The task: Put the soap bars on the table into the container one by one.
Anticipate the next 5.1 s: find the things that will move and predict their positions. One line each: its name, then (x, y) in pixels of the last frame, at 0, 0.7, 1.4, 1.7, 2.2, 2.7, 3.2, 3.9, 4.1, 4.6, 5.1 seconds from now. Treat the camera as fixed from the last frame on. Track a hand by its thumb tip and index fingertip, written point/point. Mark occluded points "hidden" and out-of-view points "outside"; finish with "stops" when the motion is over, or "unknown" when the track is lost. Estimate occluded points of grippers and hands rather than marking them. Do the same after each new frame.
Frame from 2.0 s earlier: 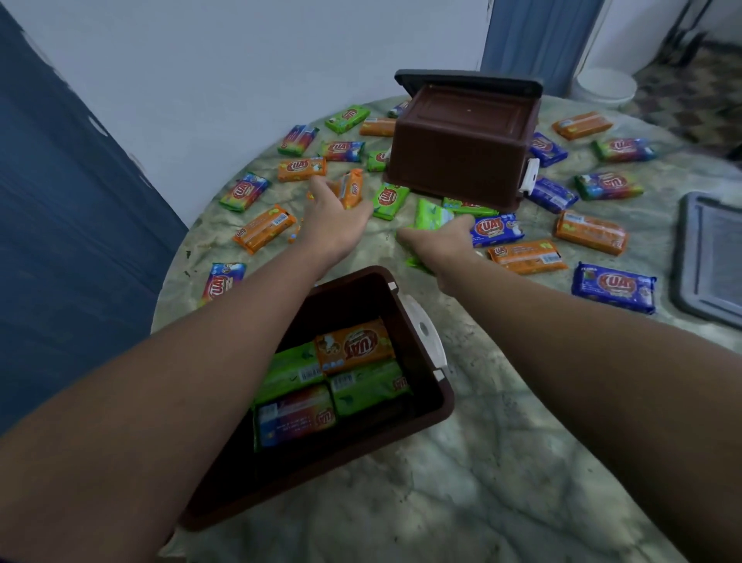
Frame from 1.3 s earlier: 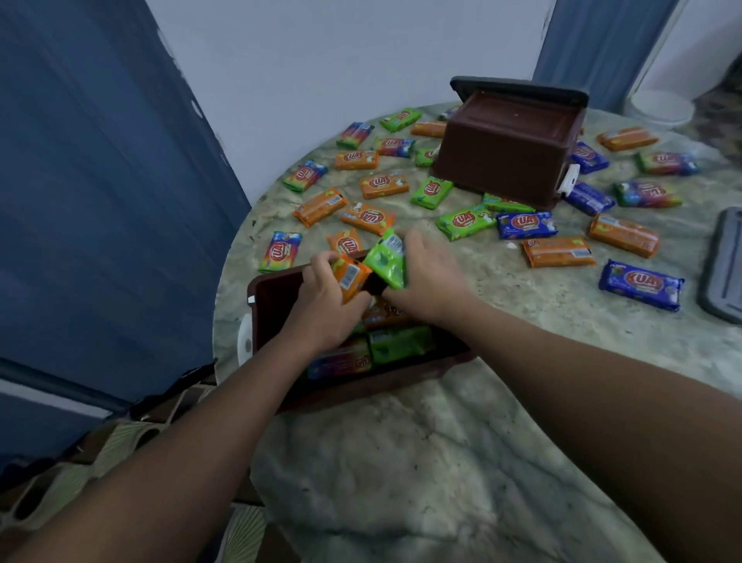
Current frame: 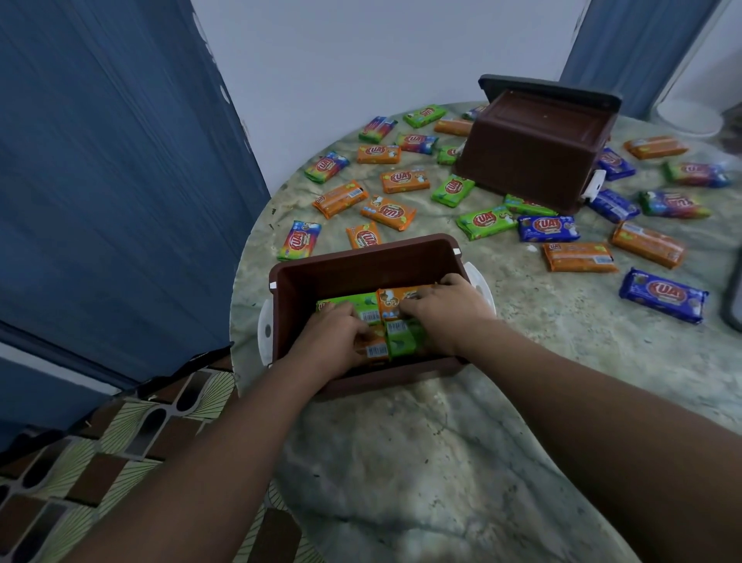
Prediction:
orange soap bar: (368, 345) (348, 331) stops
green soap bar: (406, 338) (412, 321) stops
rainbow soap bar: (299, 239) (299, 239) (299, 239) (299, 239) (299, 239) (304, 239) (318, 209) (332, 204) (333, 189) (347, 202) (356, 264)
orange soap bar: (364, 237) (364, 237) (364, 237) (364, 237) (364, 237) (356, 237) (358, 238) (365, 211) (364, 192) (391, 192) (392, 258)
left hand: (374, 355)/(374, 331) (310, 281)/(283, 259) (307, 256)/(291, 249) (298, 273)/(291, 238) (305, 225)/(294, 224) (323, 246)/(296, 235) (318, 219)/(313, 221) (333, 216)/(317, 196) (336, 202)/(317, 183) (359, 214)/(332, 179) (363, 286)/(348, 237)
right hand: (414, 341)/(402, 309) (447, 281)/(457, 235) (436, 269)/(450, 221) (417, 218)/(438, 213) (356, 214)/(372, 204) (340, 234)/(374, 209) (352, 247)/(379, 205) (345, 232)/(382, 208) (343, 206)/(380, 183) (368, 211)/(404, 182) (384, 284)/(403, 238)

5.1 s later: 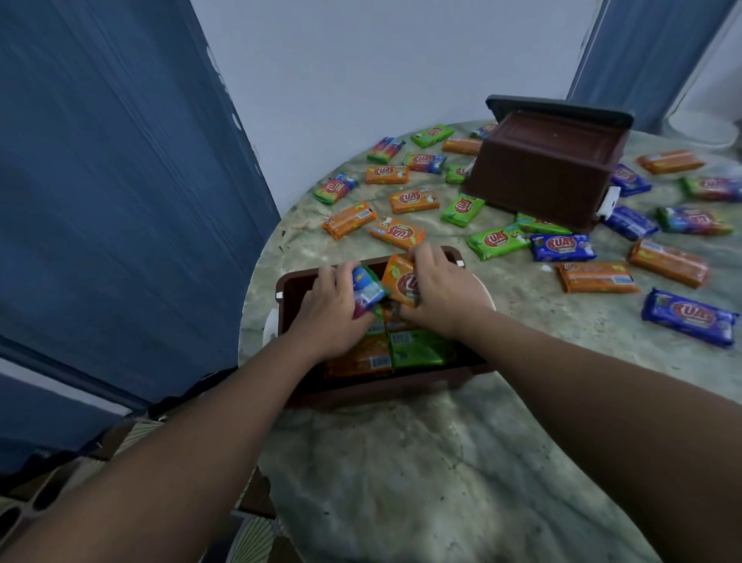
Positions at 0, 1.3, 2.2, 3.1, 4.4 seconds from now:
open brown plastic container: (380, 331) (380, 331) (378, 312) (367, 289) (364, 289)
rainbow soap bar: (365, 288) (364, 315) (349, 286) stops
orange soap bar: (402, 281) (402, 309) (403, 281) stops
left hand: (372, 312)/(358, 262) (361, 319)/(362, 290) (294, 285)/(281, 274) (307, 248)/(286, 224) (352, 223)/(344, 206)
right hand: (394, 310)/(413, 262) (405, 294)/(410, 272) (437, 280)/(437, 236) (422, 247)/(434, 221) (387, 245)/(399, 212)

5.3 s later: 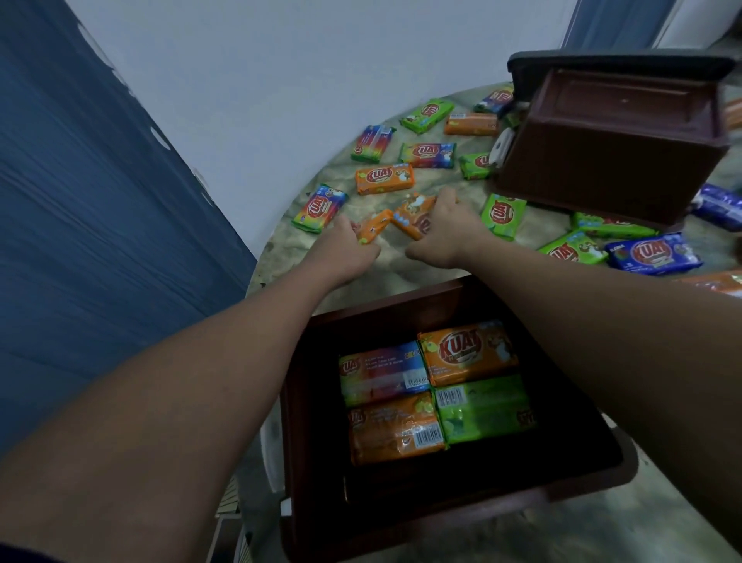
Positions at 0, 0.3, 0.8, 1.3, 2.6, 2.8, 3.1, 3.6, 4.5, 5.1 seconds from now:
open brown plastic container: (446, 412) (446, 412) (446, 412) (446, 412) (446, 412) (446, 412) (444, 431) (429, 395) (395, 324) (397, 328)
orange soap bar: (372, 226) (369, 206) (396, 240) (397, 346) (400, 396) (401, 395) (362, 342) stops
orange soap bar: (416, 216) (414, 204) (458, 236) (455, 323) (446, 373) (445, 372) (453, 347) stops
left hand: (378, 242)/(355, 230) (383, 223)/(353, 212) (414, 271)/(370, 233) (427, 400)/(383, 354) (420, 451)/(413, 396) (422, 453)/(413, 397) (362, 397)/(327, 360) (296, 358)/(271, 342) (291, 281)/(266, 253) (314, 198)/(300, 195)
right hand: (405, 249)/(441, 205) (402, 237)/(432, 192) (450, 291)/(484, 227) (469, 402)/(483, 321) (479, 414)/(459, 361) (469, 424)/(460, 362) (503, 345)/(514, 300) (520, 333)/(530, 288) (484, 286)/(504, 245) (449, 203)/(470, 191)

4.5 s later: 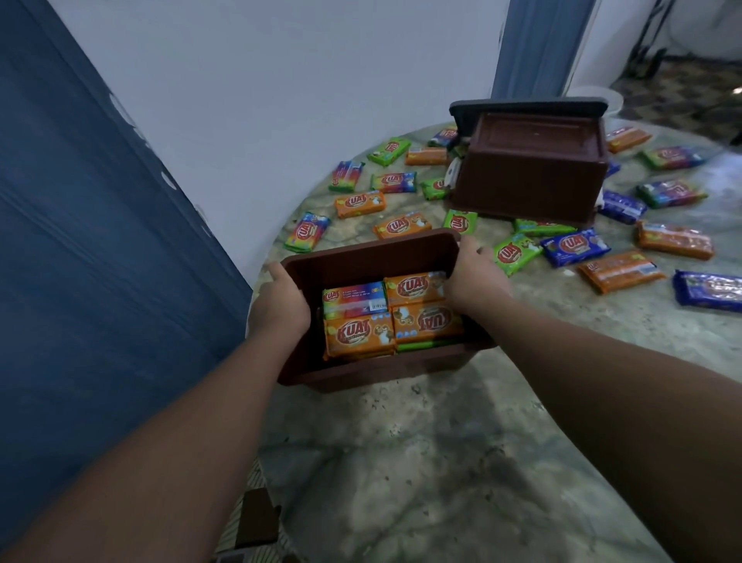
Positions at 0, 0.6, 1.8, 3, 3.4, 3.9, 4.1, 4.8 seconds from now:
rainbow soap bar: (307, 231) (307, 231) (314, 229) (353, 223) (358, 200) (367, 210) (371, 236) (372, 296)
orange soap bar: (402, 226) (402, 226) (391, 233) (391, 225) (391, 187) (401, 210) (404, 235) (406, 289)
left hand: (293, 290)/(271, 269) (312, 219)/(298, 218) (321, 241)/(297, 224) (354, 238)/(346, 220) (363, 216)/(347, 195) (377, 229)/(353, 195) (385, 258)/(363, 210) (374, 310)/(376, 276)
right hand: (451, 277)/(462, 245) (418, 215)/(433, 205) (393, 241)/(391, 211) (381, 239)/(404, 204) (374, 204)/(403, 164) (382, 236)/(413, 188) (392, 265)/(412, 211) (412, 303)/(399, 262)

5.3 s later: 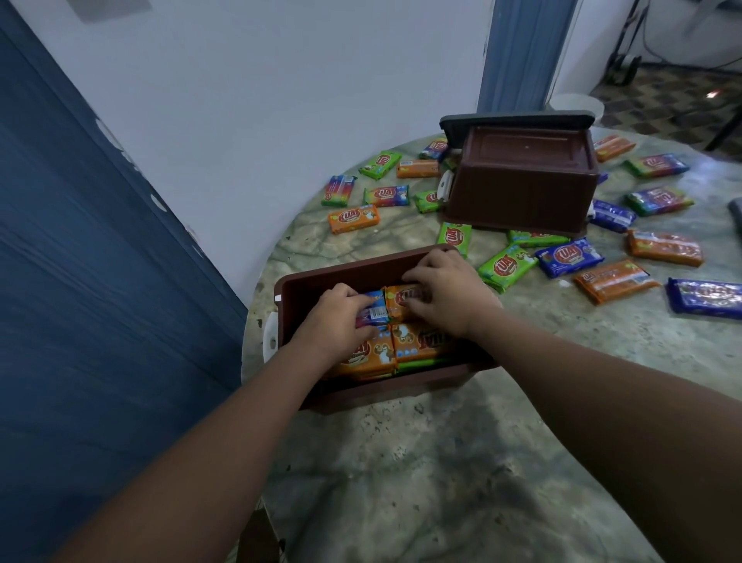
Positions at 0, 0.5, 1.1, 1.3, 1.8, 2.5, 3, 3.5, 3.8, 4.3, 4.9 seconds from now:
open brown plastic container: (383, 330) (387, 328) (363, 287) (360, 277) (360, 268) (356, 265) stops
rainbow soap bar: (371, 309) (341, 253) stops
orange soap bar: (405, 301) (406, 273) stops
rainbow soap bar: (340, 189) (340, 189) (340, 189) (340, 189) (340, 189) (340, 189) (340, 189) (338, 196) (338, 202) (341, 189) (338, 166)
orange soap bar: (354, 218) (354, 218) (354, 218) (354, 218) (354, 218) (354, 218) (354, 218) (348, 222) (348, 224) (355, 233) (372, 182)
left hand: (378, 324)/(372, 293) (304, 307)/(283, 285) (291, 270)/(282, 244) (292, 258)/(287, 234) (302, 236)/(286, 224) (319, 186)/(317, 194) (330, 197)/(336, 197) (341, 201)/(323, 203) (344, 205)/(323, 192) (332, 199)/(331, 197) (343, 172)/(329, 168)
right hand: (407, 298)/(404, 274) (443, 283)/(446, 236) (425, 255)/(433, 215) (424, 248)/(432, 208) (416, 231)/(431, 210) (361, 202)/(365, 191) (353, 222)/(355, 206) (357, 229)/(351, 205) (353, 230)/(348, 205) (365, 230)/(364, 220) (361, 202)/(384, 174)

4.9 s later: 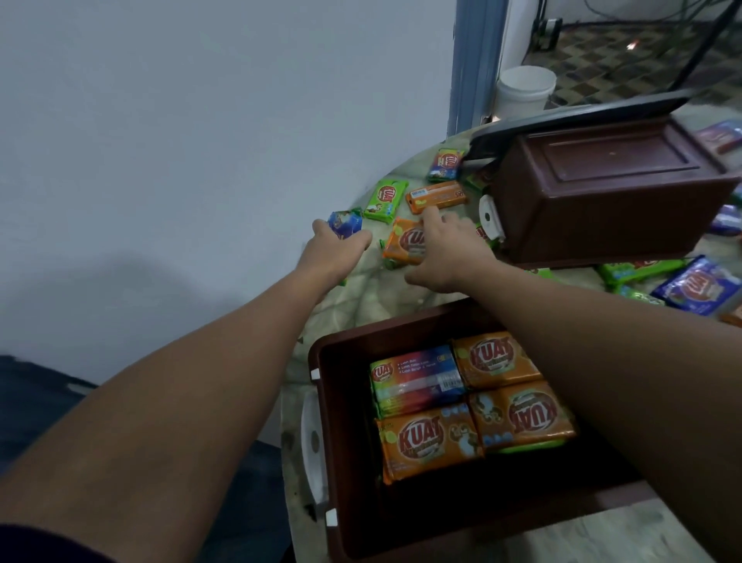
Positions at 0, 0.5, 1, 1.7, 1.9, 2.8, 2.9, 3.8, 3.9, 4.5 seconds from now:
rainbow soap bar: (345, 224) (398, 234) (436, 358) (438, 425) (440, 422) hidden hidden hidden hidden hidden
orange soap bar: (407, 240) (458, 242) (494, 344) (503, 413) (505, 417) (560, 417) stops
green soap bar: hidden hidden (579, 304) (579, 304) (579, 304) hidden hidden (585, 344) (575, 341) (620, 262)
green soap bar: (639, 296) (639, 296) (639, 296) (639, 296) (639, 296) (639, 296) (639, 296) (642, 326) stops
left hand: (366, 237)/(335, 231) (435, 257)/(390, 234) (480, 403)/(425, 344) (465, 471)/(451, 400) (464, 468)/(453, 401) (661, 289)/(650, 286) (653, 283)/(638, 277) (598, 310)/(601, 315) (600, 325)/(582, 311) (630, 291)/(597, 262)
right hand: (405, 276)/(424, 227) (450, 285)/(479, 219) (495, 389)/(504, 310) (522, 451)/(494, 362) (521, 451)/(491, 367) (651, 316)/(650, 300) (647, 314)/(646, 296) (650, 330)/(639, 337) (655, 333)/(647, 340) (626, 335)/(688, 303)

